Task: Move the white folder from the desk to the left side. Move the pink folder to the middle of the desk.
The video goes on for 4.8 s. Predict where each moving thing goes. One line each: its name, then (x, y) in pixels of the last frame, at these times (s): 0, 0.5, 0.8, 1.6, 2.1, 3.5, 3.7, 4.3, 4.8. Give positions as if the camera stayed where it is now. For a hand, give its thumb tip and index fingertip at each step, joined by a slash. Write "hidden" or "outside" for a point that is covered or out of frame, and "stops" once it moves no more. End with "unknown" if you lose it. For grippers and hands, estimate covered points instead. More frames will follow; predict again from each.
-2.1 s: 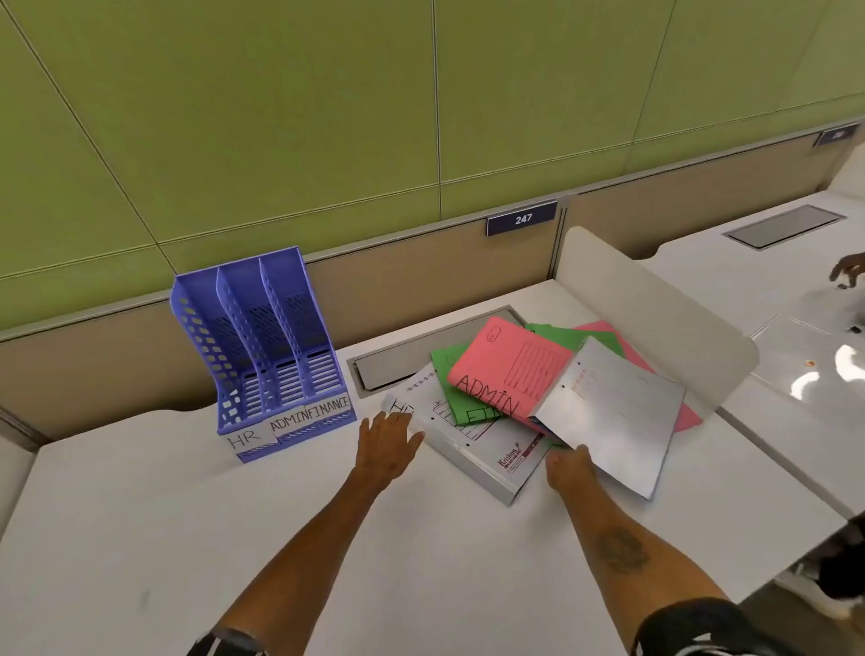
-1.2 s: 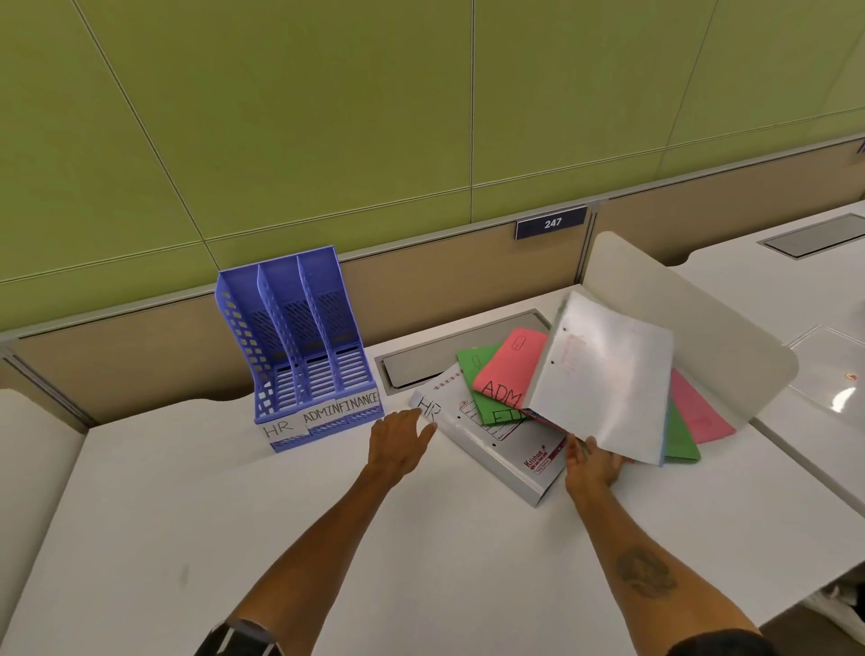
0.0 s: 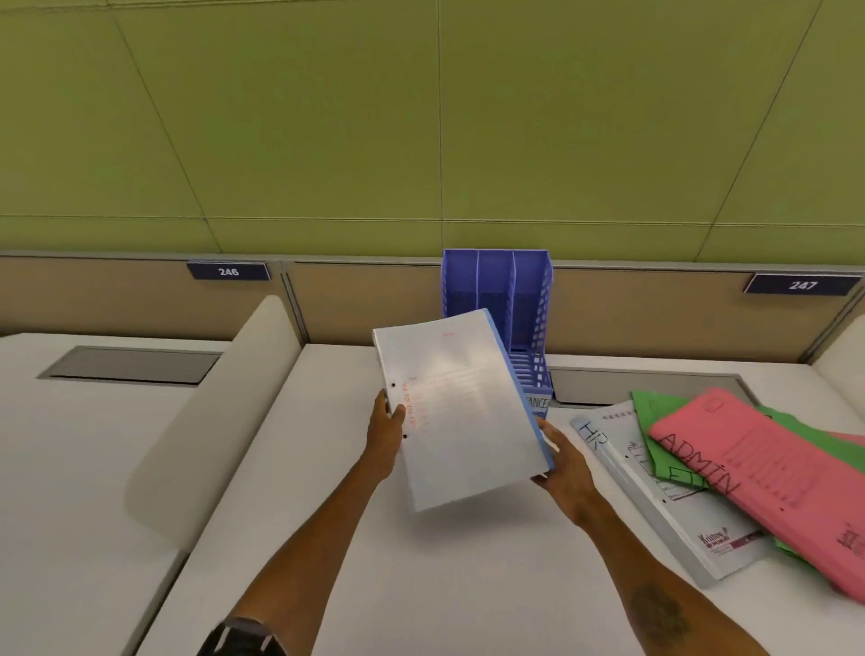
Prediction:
white folder with blue edge: (459, 408) (339, 492) (305, 502) (298, 501) (292, 489) stops
pink ADMIN folder with black print: (773, 476) (773, 476) (773, 476) (773, 476) (773, 476) (773, 476) (854, 474) (853, 472) (843, 462)
left hand: (404, 407)/(394, 389) (274, 484)/(273, 466) (249, 485)/(239, 479) (234, 483)/(229, 472) (324, 439)/(310, 417) (575, 466)/(557, 448) (579, 467)/(560, 451) (606, 477)/(589, 461) (603, 468)/(586, 455)
right hand: (549, 433)/(537, 421) (396, 496)/(393, 492) (366, 503)/(367, 496) (346, 516)/(352, 501) (388, 473)/(395, 464) (770, 526)/(754, 529) (811, 547)/(824, 560) outside (818, 520)/(823, 509)

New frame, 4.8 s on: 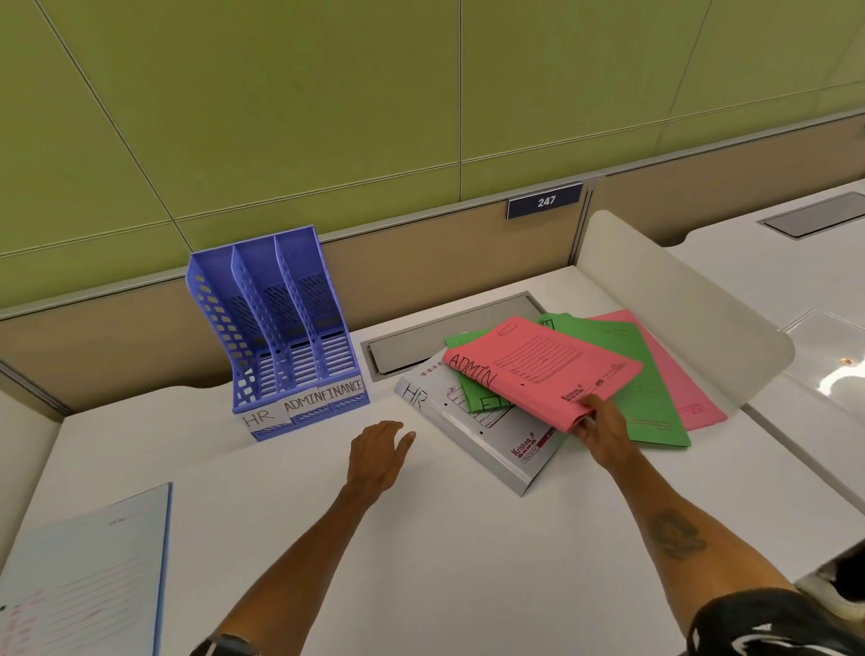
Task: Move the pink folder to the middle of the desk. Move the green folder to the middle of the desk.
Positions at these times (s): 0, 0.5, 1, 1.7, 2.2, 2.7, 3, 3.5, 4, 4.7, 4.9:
pink ADMIN folder with black print: (543, 369) (536, 336) (409, 364) (326, 468) (285, 532) (267, 542) (265, 544) (253, 547) (243, 553) stops
left hand: (410, 432)/(399, 423) (390, 404)/(389, 402) (350, 395)/(331, 383) (227, 498)/(233, 481) (168, 561)/(173, 545) (150, 565)/(157, 550) (159, 571)/(151, 553) (154, 569)/(153, 551) (171, 538)/(160, 521) (311, 486)/(299, 460) (340, 479)/(331, 457)
right hand: (577, 404)/(580, 393) (541, 410)/(546, 390) (420, 456)/(419, 433) (346, 452)/(345, 435) (303, 516)/(311, 494) (291, 525)/(287, 519) (293, 526)/(299, 513) (295, 523)/(298, 520) (294, 511)/(316, 484) (425, 452)/(443, 438) (483, 441)/(487, 438)

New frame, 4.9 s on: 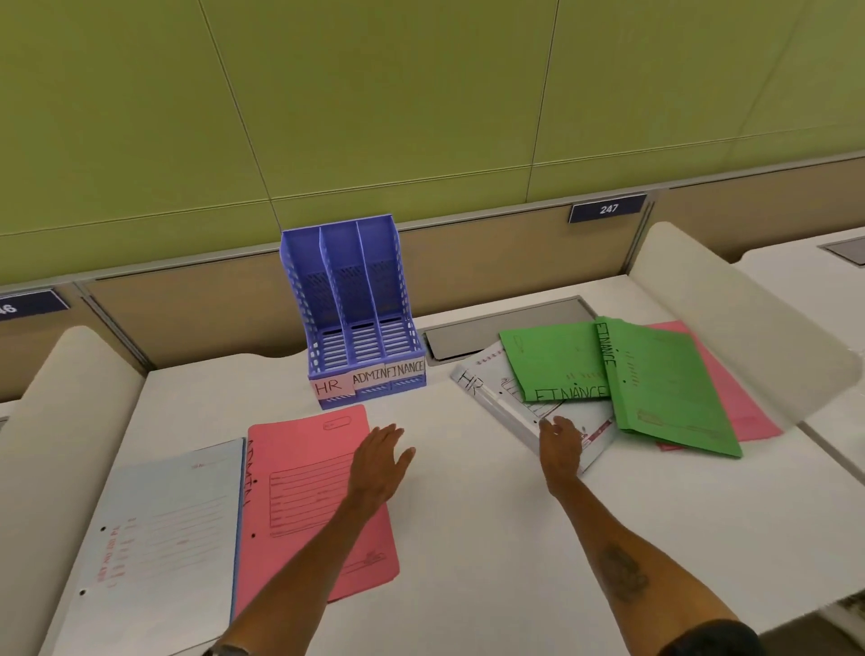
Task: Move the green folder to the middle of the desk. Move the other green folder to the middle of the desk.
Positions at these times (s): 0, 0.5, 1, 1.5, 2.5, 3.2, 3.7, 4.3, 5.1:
green FINANCE folder: (662, 384) (662, 384) (664, 381) (582, 351) (431, 444) (453, 467) (449, 467) (448, 476) (448, 476)
left hand: (412, 446)/(401, 426) (443, 443)/(433, 427) (445, 440)/(436, 430) (444, 432)/(436, 421) (387, 472)/(373, 447) (390, 486)/(391, 469) (391, 482)/(386, 462) (398, 471)/(392, 444) (443, 436)/(438, 427)
right hand: (546, 425)/(548, 424) (643, 438)/(636, 439) (642, 406)/(638, 404) (558, 413)/(566, 391) (488, 454)/(489, 436) (491, 464)/(488, 448) (491, 459)/(491, 454) (527, 437)/(526, 429) (610, 395)/(611, 403)

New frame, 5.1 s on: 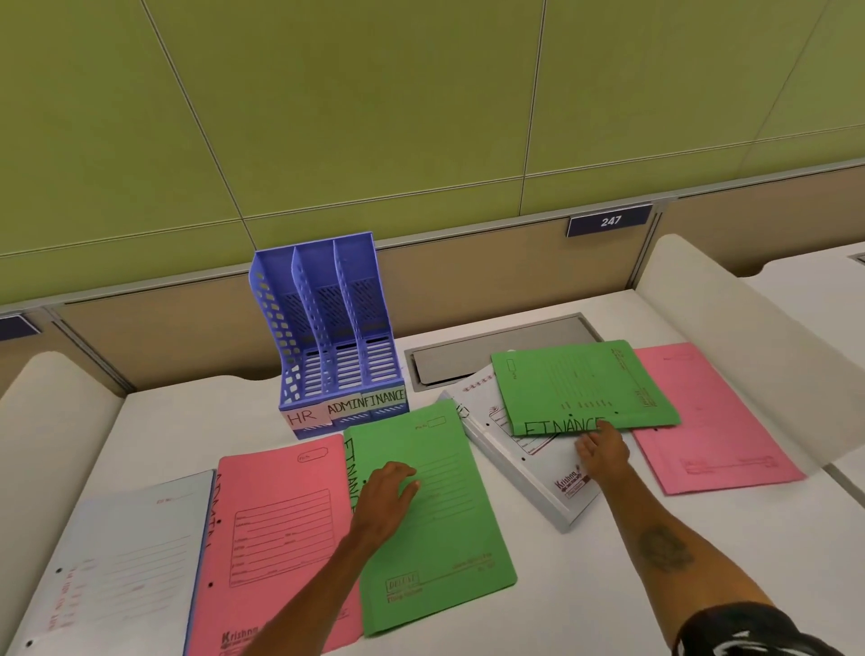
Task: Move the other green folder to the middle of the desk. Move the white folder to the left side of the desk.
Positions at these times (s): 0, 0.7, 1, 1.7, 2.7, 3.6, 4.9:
green FINANCE folder: (581, 388) (585, 385) (576, 393) (413, 389) (361, 481) (434, 511) (430, 514)
left hand: (417, 478)/(414, 465) (414, 471)/(413, 464) (423, 471)/(421, 463) (378, 432)/(379, 441) (308, 498)/(315, 490) (365, 493)/(366, 484) (378, 513)/(377, 477)
right hand: (605, 434)/(607, 440) (593, 404)/(593, 408) (584, 412)/(590, 410) (395, 453)/(396, 453) (409, 431)/(415, 423) (483, 492)/(488, 475) (570, 503)/(588, 516)

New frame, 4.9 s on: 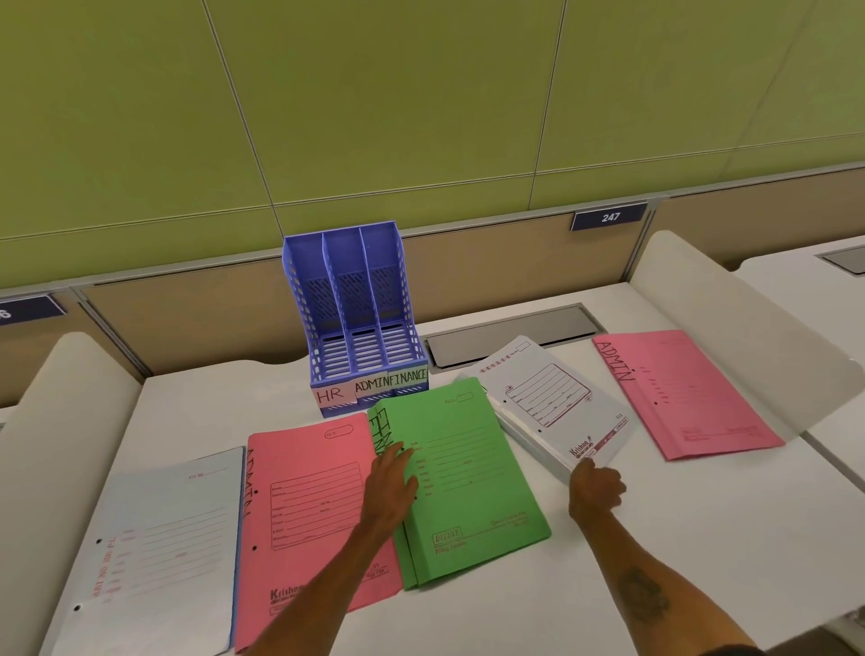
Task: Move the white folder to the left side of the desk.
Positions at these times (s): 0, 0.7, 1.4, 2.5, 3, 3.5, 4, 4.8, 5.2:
white HR folder with red print: (554, 406) (560, 402) (579, 380) (379, 403) (292, 467) (199, 524) (146, 559) (163, 558) (167, 541)
left hand: (414, 477)/(410, 446) (420, 483)/(416, 454) (427, 489)/(421, 461) (327, 425)/(323, 417) (223, 489)/(221, 473) (99, 546)/(121, 546) (42, 561)/(61, 564) (74, 558)/(80, 561) (137, 523)/(122, 503)
right hand: (588, 464)/(603, 477) (599, 443)/(596, 461) (595, 421)/(604, 411) (452, 423)/(443, 418) (351, 449)/(346, 428) (256, 511)/(257, 488) (214, 548)/(218, 551) (228, 533)/(224, 525) (244, 520)/(253, 490)

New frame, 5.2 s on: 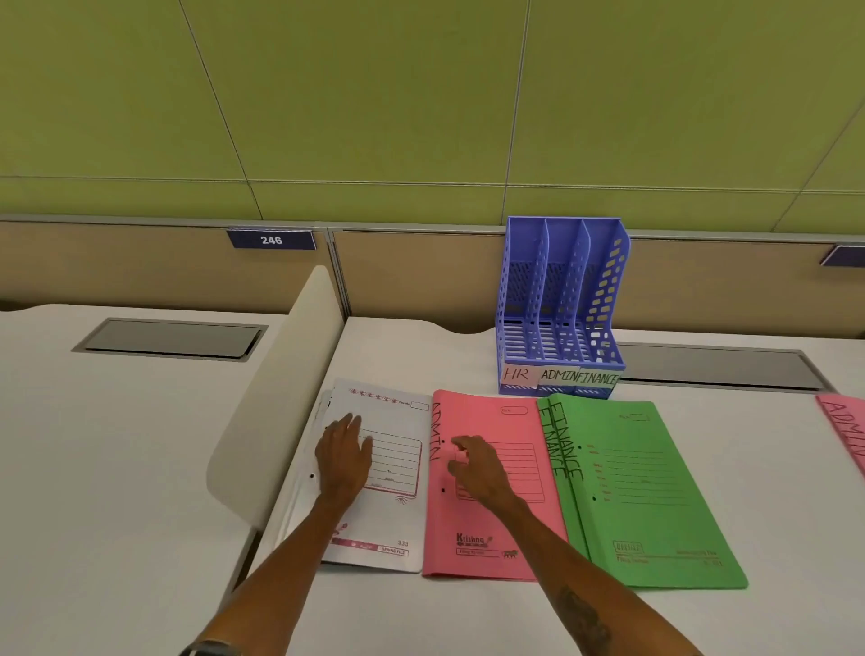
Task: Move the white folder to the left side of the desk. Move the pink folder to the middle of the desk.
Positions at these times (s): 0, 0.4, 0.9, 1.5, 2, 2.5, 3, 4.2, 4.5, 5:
pink ADMIN folder with red print: (847, 426) (847, 426) (847, 426) (847, 426) (847, 426) (847, 426) outside (822, 411) (795, 408) (773, 407)
left hand: (369, 434)/(355, 414) (472, 442)/(451, 411) (572, 456)/(552, 422) (669, 466)/(650, 437) (678, 461)/(662, 444) (672, 462)/(660, 449) (674, 461)/(662, 452) (728, 431)/(695, 425) (720, 436)/(701, 419) (686, 417)/(677, 406)
right hand: (450, 463)/(454, 439) (514, 457)/(528, 425) (638, 462)/(653, 437) outside outside outside outside (746, 466)/(740, 456) (738, 468)/(731, 457) (818, 477)/(817, 485)

